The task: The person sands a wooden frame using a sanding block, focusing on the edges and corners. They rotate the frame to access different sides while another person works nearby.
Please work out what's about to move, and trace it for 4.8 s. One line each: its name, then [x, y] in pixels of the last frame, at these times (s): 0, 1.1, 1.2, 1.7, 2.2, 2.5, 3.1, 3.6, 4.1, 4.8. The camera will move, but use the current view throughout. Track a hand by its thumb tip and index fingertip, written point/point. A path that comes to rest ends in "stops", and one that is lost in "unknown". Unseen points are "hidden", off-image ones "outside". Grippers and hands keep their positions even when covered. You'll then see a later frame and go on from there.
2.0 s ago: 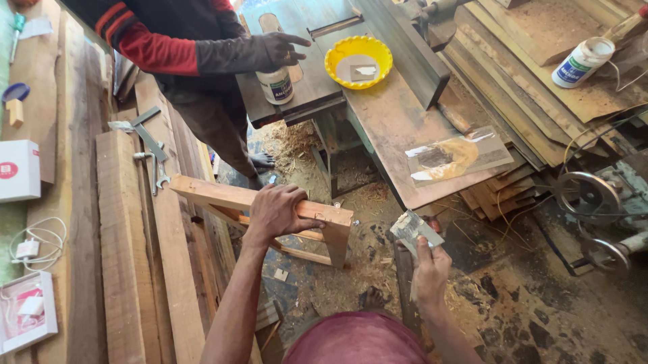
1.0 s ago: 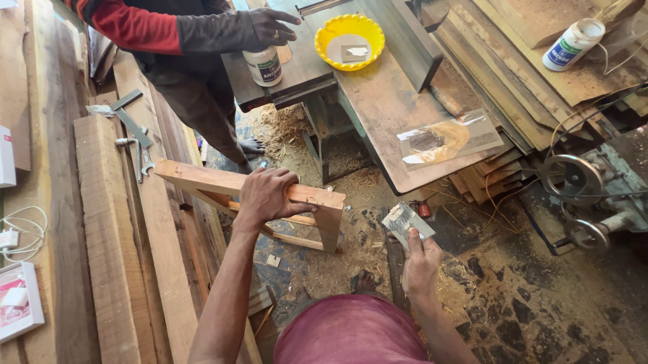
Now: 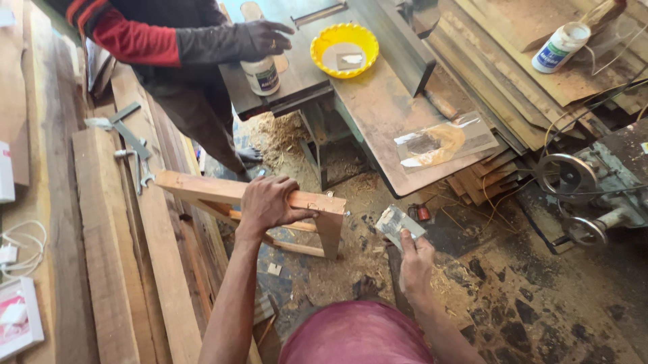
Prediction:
wooden window frame: [265, 210] [261, 223] [259, 221] [250, 223] [260, 219] [264, 219] [268, 212] [267, 211] [264, 214] [264, 216]
flat grey sanding block: [400, 227] [385, 241] [383, 234] [396, 231] [393, 238] [396, 229] [357, 215] [347, 212] [351, 225] [358, 208]
left hand: [317, 218]/[292, 192] [315, 197]/[281, 187] [315, 198]/[281, 189] [297, 205]/[265, 195] [314, 216]/[284, 199] [318, 213]/[288, 197] [321, 213]/[284, 198] [322, 215]/[284, 199] [317, 212]/[284, 196] [315, 213]/[283, 198]
right hand: [403, 231]/[393, 223] [389, 246]/[383, 238] [390, 243]/[381, 234] [401, 240]/[396, 231] [391, 245]/[394, 231] [395, 234]/[394, 226] [359, 222]/[358, 205] [346, 224]/[351, 207] [358, 236]/[352, 223] [364, 218]/[360, 203]

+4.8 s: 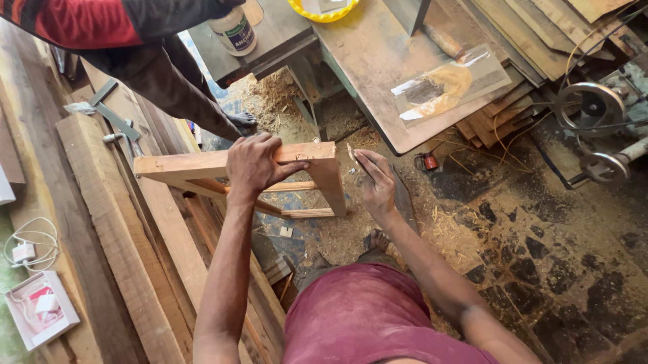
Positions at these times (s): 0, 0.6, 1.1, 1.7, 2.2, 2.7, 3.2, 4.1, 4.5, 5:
flat grey sanding block: [355, 159] [347, 153] [347, 165] [353, 194] [379, 149] [346, 139] [355, 145] [329, 151] [325, 160] [325, 149]
left hand: [310, 170]/[275, 158] [315, 169]/[279, 154] [314, 171]/[278, 158] [317, 166]/[282, 152] [322, 163]/[284, 153] [327, 162]/[294, 146] [328, 162]/[295, 145] [313, 152]/[292, 143] [319, 157]/[287, 141] [314, 152]/[288, 133]
right hand: [363, 169]/[358, 153] [357, 162]/[352, 150] [358, 176]/[352, 163] [360, 191]/[352, 186] [384, 159]/[376, 144] [358, 150]/[344, 130] [365, 151]/[352, 139] [336, 175]/[317, 164] [337, 166]/[318, 163] [337, 148]/[316, 145]

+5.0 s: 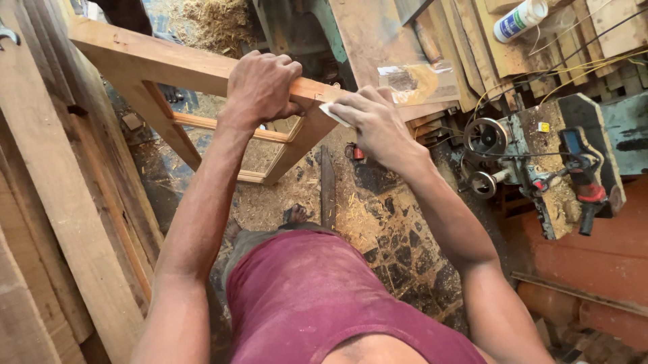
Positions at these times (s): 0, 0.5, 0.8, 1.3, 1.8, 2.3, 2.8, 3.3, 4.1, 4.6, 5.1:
wooden window frame: [218, 105] [220, 105] [219, 107] [219, 108] [220, 108] [221, 105] [220, 107] [223, 111] [231, 118] [229, 126] [206, 117]
flat grey sanding block: [336, 112] [329, 108] [354, 101] [321, 93] [333, 92] [322, 96] [357, 104] [332, 136] [339, 139] [359, 185] [332, 170]
left hand: [304, 112]/[286, 80] [304, 104]/[291, 78] [304, 108]/[289, 79] [285, 107]/[263, 72] [286, 107]/[264, 72] [289, 114]/[263, 74] [289, 113]/[262, 72] [289, 116]/[261, 80] [283, 120]/[259, 82] [272, 130]/[246, 92] [262, 135]/[239, 100]
right hand: [347, 117]/[329, 105] [334, 125]/[321, 101] [358, 110]/[345, 95] [318, 92]/[319, 92] [343, 108]/[334, 87] [340, 106]/[319, 93] [367, 114]/[351, 102] [331, 155]/[325, 133] [358, 148]/[339, 135] [360, 187]/[360, 174] [336, 178]/[336, 165]

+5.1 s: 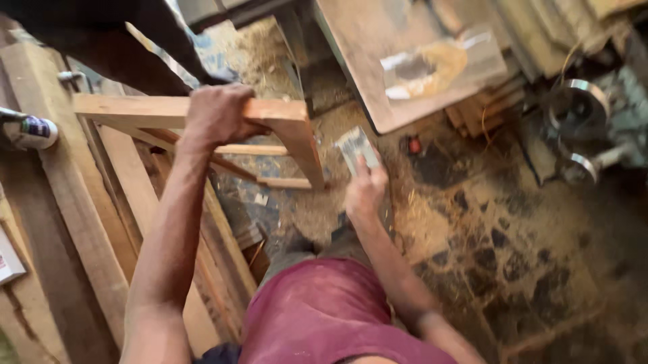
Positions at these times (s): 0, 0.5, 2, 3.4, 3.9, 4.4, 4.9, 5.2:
wooden window frame: [218, 136] [231, 133] [226, 125] [223, 124] [219, 121] [226, 124] [227, 131] [227, 131]
flat grey sanding block: [356, 150] [306, 142] [312, 129] [302, 144] [330, 155] [285, 192] [315, 137] [324, 161]
left hand: [272, 135]/[245, 110] [277, 136]/[251, 113] [277, 133]/[240, 120] [276, 129]/[241, 117] [272, 129]/[240, 117] [271, 130]/[241, 117] [270, 136]/[235, 122] [269, 135]/[237, 121]
right hand: [361, 158]/[362, 143] [301, 154]/[310, 134] [318, 149]/[319, 132] [292, 152]/[303, 137] [333, 166]/[326, 161] [299, 189]/[290, 185] [328, 151]/[323, 142] [335, 162]/[323, 156]

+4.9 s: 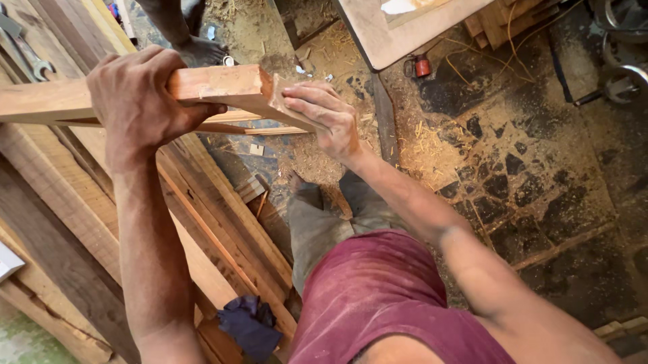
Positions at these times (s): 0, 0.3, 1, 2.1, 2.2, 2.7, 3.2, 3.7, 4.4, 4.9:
wooden window frame: [167, 107] [167, 107] [161, 108] [161, 94] [161, 97] [154, 95] [152, 98] [155, 99] [152, 102] [147, 123]
flat grey sanding block: [283, 99] [301, 125] [275, 120] [299, 92] [304, 95] [290, 97] [274, 87] [283, 92] [279, 92] [305, 128]
left hand: [226, 105]/[176, 92] [224, 104]/[178, 91] [229, 106]/[185, 85] [234, 98]/[187, 84] [233, 97]/[184, 85] [232, 97]/[184, 85] [230, 99]/[185, 83] [227, 99]/[178, 87] [227, 101]/[181, 90] [224, 119]/[179, 89]
right hand: [303, 114]/[293, 106] [315, 125]/[299, 118] [273, 128]/[276, 99] [308, 107]/[299, 99] [312, 108]/[301, 99] [293, 109]/[287, 100] [293, 107]/[281, 99] [291, 111]/[287, 86] [296, 109]/[285, 100] [323, 135]/[304, 123]

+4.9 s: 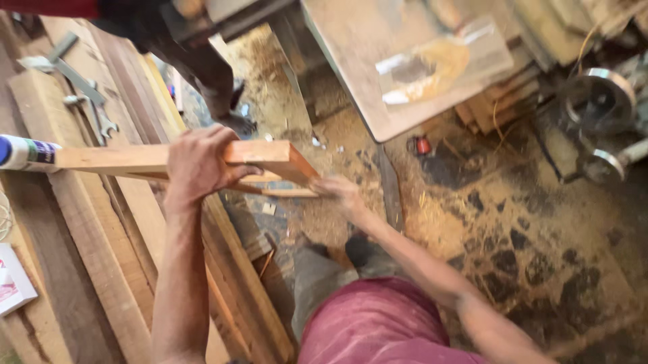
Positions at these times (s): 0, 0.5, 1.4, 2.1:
wooden window frame: [202, 168] [198, 186] [149, 200] [100, 315]
flat grey sanding block: [319, 187] [384, 186] [357, 196] [328, 201]
left hand: [261, 169]/[230, 146] [126, 224]/[154, 182] [141, 176]/[153, 140] [65, 352]/[76, 318]
right hand: [334, 194]/[319, 182] [386, 189]/[380, 178] [354, 198]/[348, 188] [323, 199]/[316, 192]

